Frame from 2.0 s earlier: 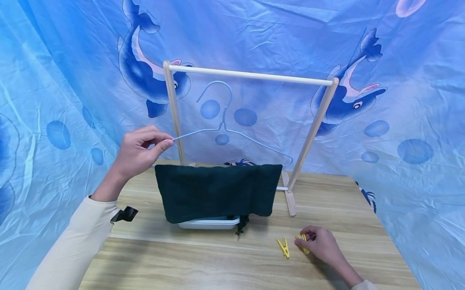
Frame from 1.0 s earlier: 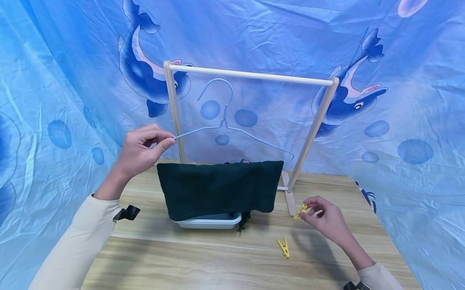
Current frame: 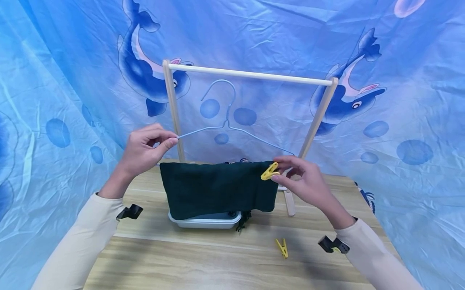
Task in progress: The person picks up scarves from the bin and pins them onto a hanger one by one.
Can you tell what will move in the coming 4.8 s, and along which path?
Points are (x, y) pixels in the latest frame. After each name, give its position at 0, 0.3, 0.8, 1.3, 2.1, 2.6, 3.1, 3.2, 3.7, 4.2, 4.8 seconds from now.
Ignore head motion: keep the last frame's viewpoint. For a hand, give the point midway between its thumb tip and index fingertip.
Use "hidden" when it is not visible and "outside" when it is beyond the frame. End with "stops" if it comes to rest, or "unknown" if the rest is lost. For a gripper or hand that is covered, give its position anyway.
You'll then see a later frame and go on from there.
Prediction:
yellow clothespin: (270, 171) (253, 162) (220, 156) (197, 151) (177, 156) (174, 163) (174, 160) (174, 160) (172, 159) stops
right hand: (270, 170) (253, 161) (216, 155) (193, 149) (172, 151) (167, 157) (166, 155) (166, 155) (175, 152) (206, 154) (247, 174)

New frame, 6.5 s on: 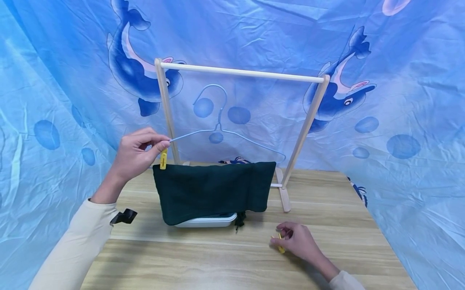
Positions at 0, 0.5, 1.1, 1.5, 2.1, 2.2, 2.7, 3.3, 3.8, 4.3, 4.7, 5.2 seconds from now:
yellow clothespin: (280, 244) (279, 243) (279, 237) (285, 226) (292, 206) (292, 206) (293, 182) (289, 167) (280, 166) (273, 166) (275, 159) (274, 159)
right hand: (271, 238) (268, 241) (270, 242) (276, 228) (285, 210) (287, 207) (294, 181) (291, 164) (281, 161) (273, 162) (271, 161) (278, 155)

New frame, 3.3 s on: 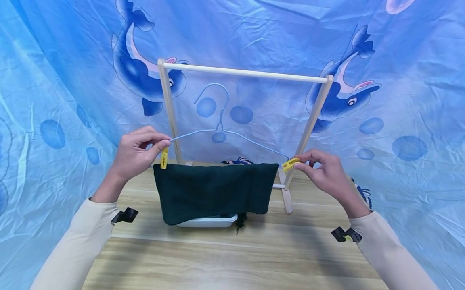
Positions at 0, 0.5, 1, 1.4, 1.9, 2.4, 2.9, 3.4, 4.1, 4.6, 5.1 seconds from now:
yellow clothespin: (291, 164) (281, 163) (276, 164) (276, 160) (276, 160) (276, 160) (276, 161) (276, 163) (279, 164) (280, 163) (284, 162)
left hand: (163, 143) (163, 143) (163, 143) (164, 144) (163, 144) (163, 144) (164, 144) (164, 144) (165, 144) (168, 143) (173, 138)
right hand: (293, 164) (283, 160) (275, 162) (274, 160) (280, 154) (279, 131) (254, 134) (246, 139) (246, 143) (247, 142) (253, 137)

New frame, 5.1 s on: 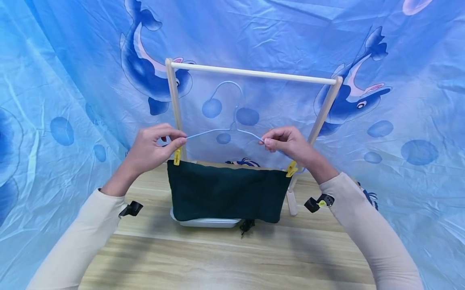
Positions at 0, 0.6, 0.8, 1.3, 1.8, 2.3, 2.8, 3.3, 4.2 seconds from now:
light blue wire hanger: (234, 130) (258, 125) (269, 125) (291, 120) (302, 105) (305, 93) (296, 98) (285, 109) (282, 113)
dark green scarf: (228, 192) (247, 190) (255, 189) (271, 186) (283, 174) (290, 162) (284, 160) (275, 167) (272, 169)
yellow clothespin: (177, 156) (200, 147) (209, 144) (229, 135) (242, 121) (255, 107) (254, 110) (247, 119) (247, 120)
yellow clothespin: (291, 169) (313, 174) (323, 176) (342, 178) (355, 169) (354, 156) (338, 156) (325, 164) (318, 169)
left hand: (180, 140) (167, 119) (165, 119) (173, 118) (176, 121) (175, 121) stops
right hand: (260, 141) (285, 142) (294, 143) (315, 141) (327, 126) (327, 112) (313, 115) (302, 125) (297, 131)

